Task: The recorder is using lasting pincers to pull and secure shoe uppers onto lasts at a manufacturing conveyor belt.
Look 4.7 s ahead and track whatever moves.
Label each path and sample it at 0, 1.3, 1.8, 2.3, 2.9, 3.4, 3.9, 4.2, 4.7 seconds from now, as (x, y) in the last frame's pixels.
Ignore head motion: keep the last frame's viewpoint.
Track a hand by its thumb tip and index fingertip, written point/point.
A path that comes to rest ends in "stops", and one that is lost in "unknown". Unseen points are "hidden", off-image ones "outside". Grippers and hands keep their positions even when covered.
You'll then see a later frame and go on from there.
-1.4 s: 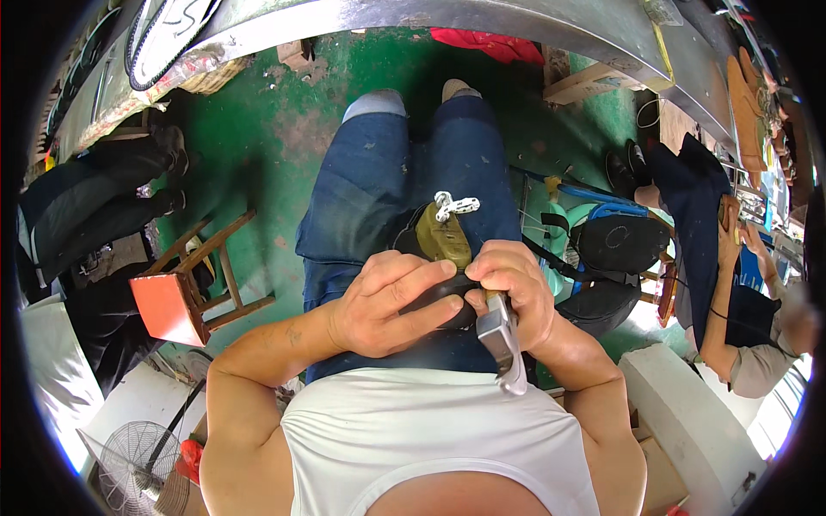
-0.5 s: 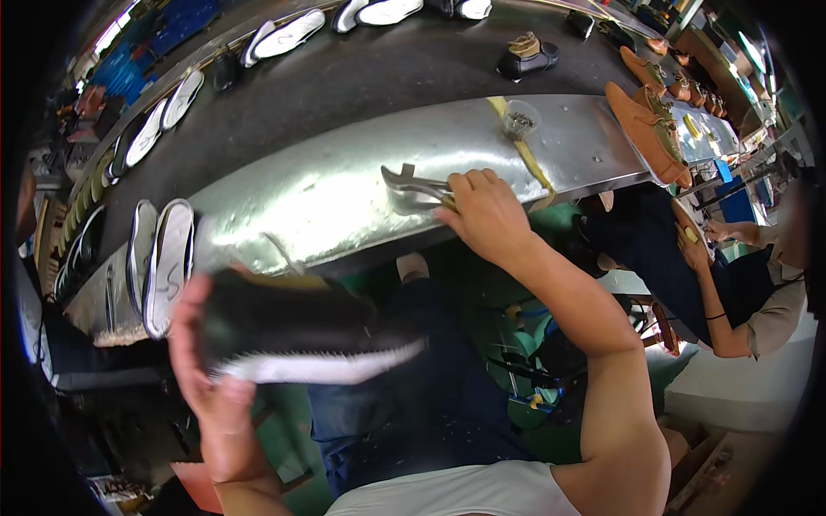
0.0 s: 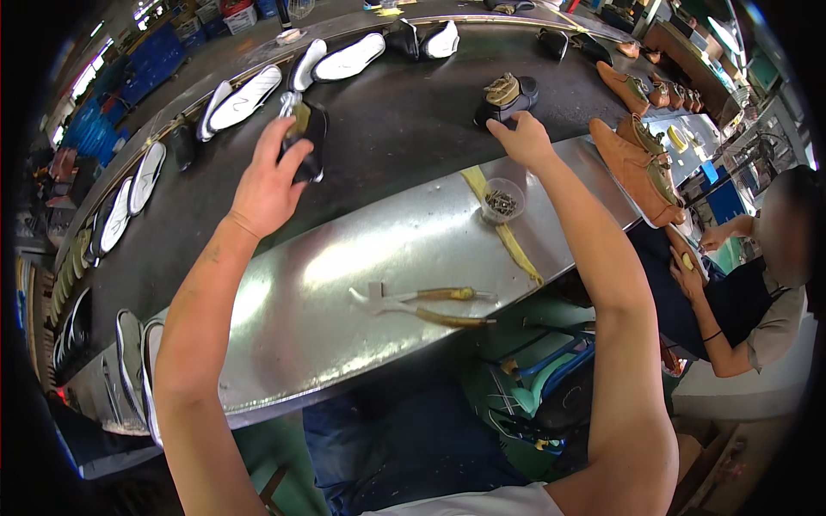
black shoe on last with white cord: (305, 138) (359, 130) stops
black shoe on last with brown cord: (507, 102) (315, 410) (322, 431) (330, 406) (427, 136) (422, 121) stops
black shoe with white insole: (350, 58) (350, 58) (350, 58) (350, 58) (350, 58) (350, 58) (277, 80) (270, 100) (191, 403)
black shoe with white insole: (306, 64) (306, 64) (306, 64) (306, 64) (306, 64) (306, 64) (244, 85) (247, 97) (171, 332)
left hand: (302, 183)/(307, 151) (368, 433)/(364, 430) (367, 438)/(334, 437) (370, 435)/(359, 441) (276, 246)/(238, 208) (267, 123)/(243, 117) (288, 89)/(257, 97) (279, 119)/(254, 134) (221, 384)/(200, 372)
right hand: (487, 125)/(511, 120) (395, 467)/(366, 417) (376, 482)/(359, 450) (375, 457)/(363, 415) (441, 128)/(448, 106) (416, 280)/(417, 219) (435, 334)/(439, 282) (430, 327)/(427, 271) (421, 339)/(429, 282)

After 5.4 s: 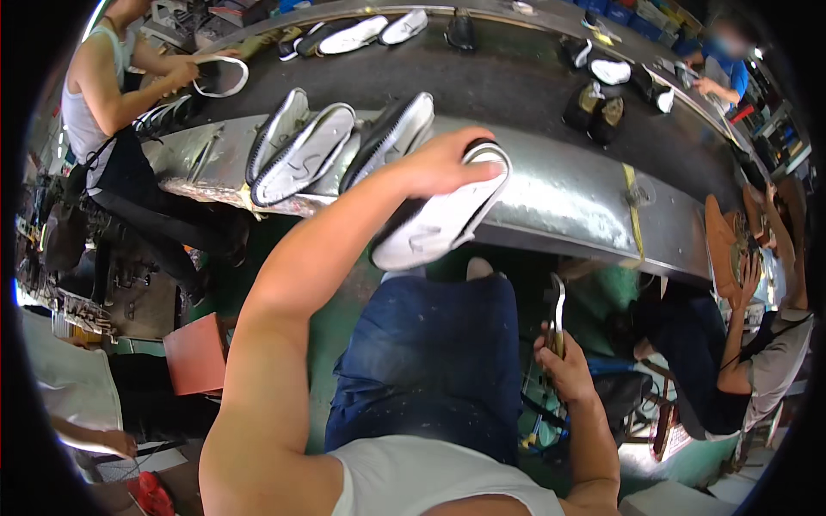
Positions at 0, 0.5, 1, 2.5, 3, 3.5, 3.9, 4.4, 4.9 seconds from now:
metal lasting pincers: (556, 320) (480, 362) (479, 350) (505, 346) (486, 372) (497, 355) (521, 347) (534, 355) (506, 364)
black shoe with white insole: (443, 213) (436, 355) (436, 364) (470, 351) (479, 354) (476, 347) (475, 346) (474, 339) (467, 352)
left hand: (496, 178)/(486, 143) (440, 329)/(440, 292) (439, 323)/(447, 296) (446, 362)/(463, 328) (449, 380)/(449, 332) (454, 342)/(455, 324) (466, 359)/(483, 331) (439, 372)/(452, 325) (457, 314)/(471, 329)
right hand: (541, 348)/(542, 329) (481, 397)/(473, 376) (481, 376)/(481, 370) (487, 363)/(498, 347) (505, 395)/(506, 366) (508, 384)/(512, 358) (518, 373)/(518, 371) (519, 378)/(517, 376) (514, 390)/(515, 372)

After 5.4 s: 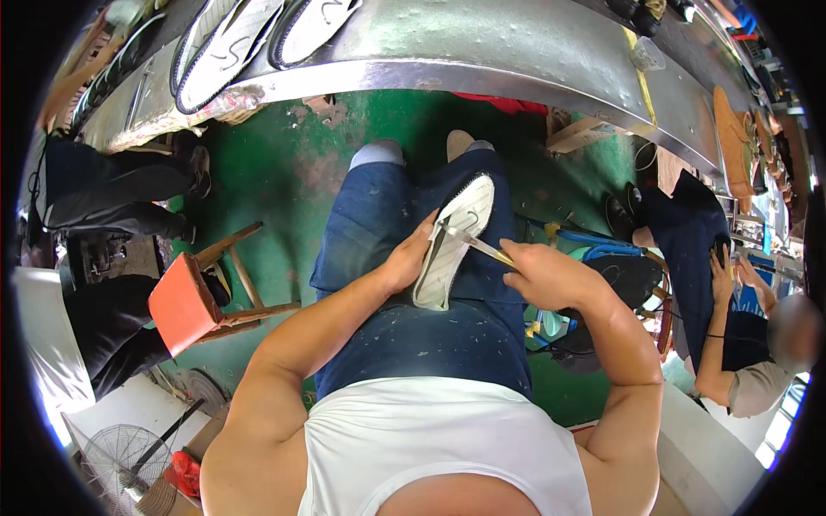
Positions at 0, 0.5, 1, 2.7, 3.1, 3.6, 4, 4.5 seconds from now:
metal lasting pincers: (481, 246) (472, 243) (480, 231) (475, 254) (506, 246) (504, 240) (496, 240) (488, 190)
black shoe with white insole: (453, 241) (447, 237) (455, 231) (458, 231) (482, 62) outside outside outside
black shoe with white insole: (315, 28) (315, 28) (315, 28) (315, 28) (315, 28) (315, 28) (317, 10) (426, 237)
left hand: (429, 223)/(446, 213) (429, 219)/(437, 208) (450, 228)/(437, 189) (445, 262)/(432, 204) (509, 28)/(493, 22) outside outside (435, 217)/(437, 159)
right hand: (509, 280)/(511, 257) (487, 272)/(496, 262) (487, 262)/(490, 257) (484, 278)/(485, 278) (518, 255)/(493, 268) (515, 248)/(489, 262) (509, 249)/(486, 263) (454, 258)/(478, 203)

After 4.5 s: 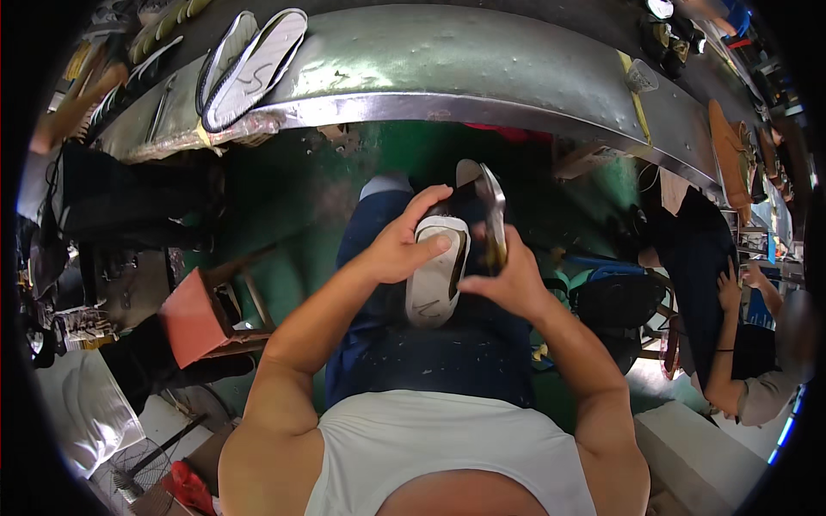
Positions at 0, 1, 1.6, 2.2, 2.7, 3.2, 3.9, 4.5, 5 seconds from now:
metal lasting pincers: (493, 219) (473, 250) (450, 246) (470, 286) (511, 343) (497, 348) (531, 180) (508, 229) (501, 243)
black shoe with white insole: (436, 264) (420, 266) (420, 268) (423, 270) (450, 311) (450, 319) (487, 265) (459, 260) (457, 260)
left hand: (445, 246)/(446, 192) (410, 227)/(414, 191) (409, 226)/(412, 197) (417, 232)/(421, 201) (444, 356)/(451, 329) (446, 358)/(458, 339) (467, 301)/(462, 236) (463, 228)/(453, 239) (431, 271)/(458, 245)
right hand: (462, 284)/(484, 232) (476, 281)/(469, 271) (454, 269)/(457, 267) (482, 311)/(480, 298) (460, 332)/(480, 304) (466, 342)/(476, 312) (509, 210)/(508, 200) (478, 268)/(485, 241) (485, 273)/(495, 248)

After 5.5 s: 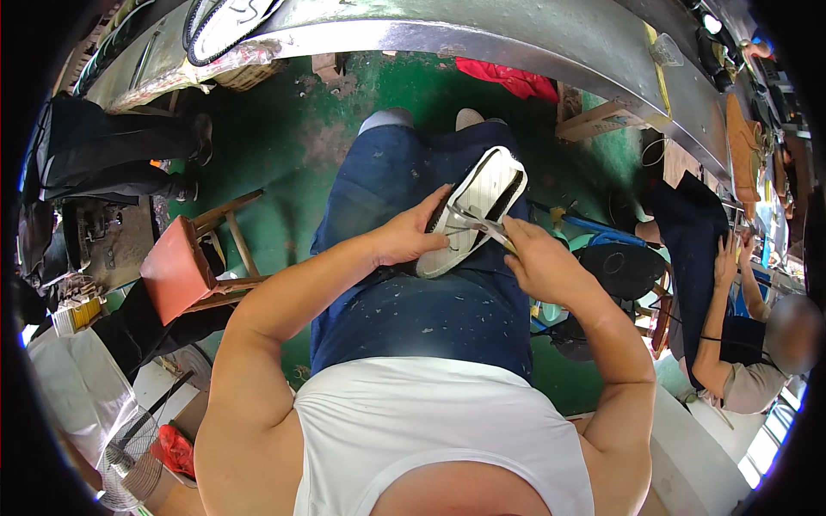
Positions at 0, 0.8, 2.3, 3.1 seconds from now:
metal lasting pincers: (487, 228) (490, 197) (515, 221) (512, 222)
left hand: (446, 244)/(454, 192) (440, 183)/(445, 173) (432, 240)/(438, 174) (461, 144)/(475, 163)
right hand: (511, 259)/(510, 225) (511, 225)/(515, 207) (505, 249)/(505, 244) (519, 252)/(517, 232)

